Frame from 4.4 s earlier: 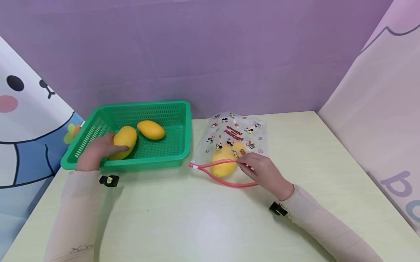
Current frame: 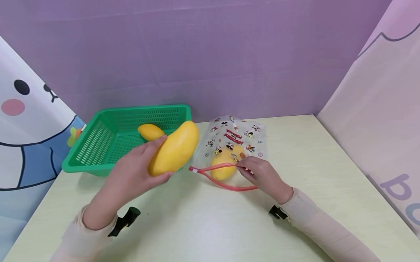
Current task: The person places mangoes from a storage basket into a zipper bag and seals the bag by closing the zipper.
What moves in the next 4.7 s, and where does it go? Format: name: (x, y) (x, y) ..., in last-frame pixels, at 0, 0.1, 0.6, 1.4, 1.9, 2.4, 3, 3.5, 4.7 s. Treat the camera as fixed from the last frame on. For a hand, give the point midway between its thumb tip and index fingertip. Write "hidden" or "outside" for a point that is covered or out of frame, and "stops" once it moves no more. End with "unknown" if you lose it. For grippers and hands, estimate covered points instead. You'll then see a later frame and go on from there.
large yellow mango: (174, 149) (175, 151) (183, 158) (191, 168) (196, 176) (206, 188) (211, 189) (215, 187) (222, 185)
left hand: (167, 156) (168, 157) (175, 166) (183, 174) (186, 182) (196, 194) (203, 194) (209, 193) (216, 189)

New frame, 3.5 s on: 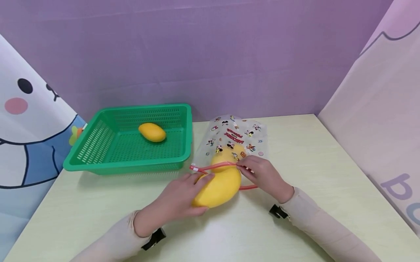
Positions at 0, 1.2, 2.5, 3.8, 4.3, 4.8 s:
large yellow mango: (216, 186) (222, 184) (229, 181) (234, 176) (235, 172) (235, 167)
plump yellow mango: (224, 159) (222, 159) (221, 158) (219, 158) (218, 156) (217, 153)
left hand: (209, 192) (217, 188) (225, 187) (232, 183) (233, 180) (235, 176)

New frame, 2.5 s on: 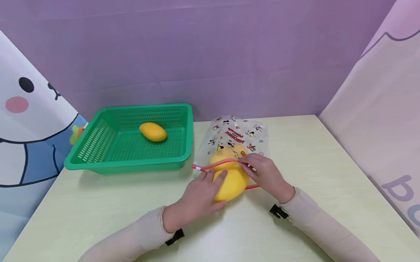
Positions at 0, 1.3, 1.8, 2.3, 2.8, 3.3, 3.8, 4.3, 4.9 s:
large yellow mango: (230, 181) (234, 176) (235, 172) (236, 167) (236, 162) (236, 159) (236, 156) (234, 153) (234, 153)
plump yellow mango: (222, 158) (220, 158) (218, 156) (218, 153) (217, 150) (217, 147) (217, 145) stops
left hand: (225, 187) (233, 183) (234, 180) (236, 176) (234, 170) (236, 167) (236, 163) (234, 158) (236, 158)

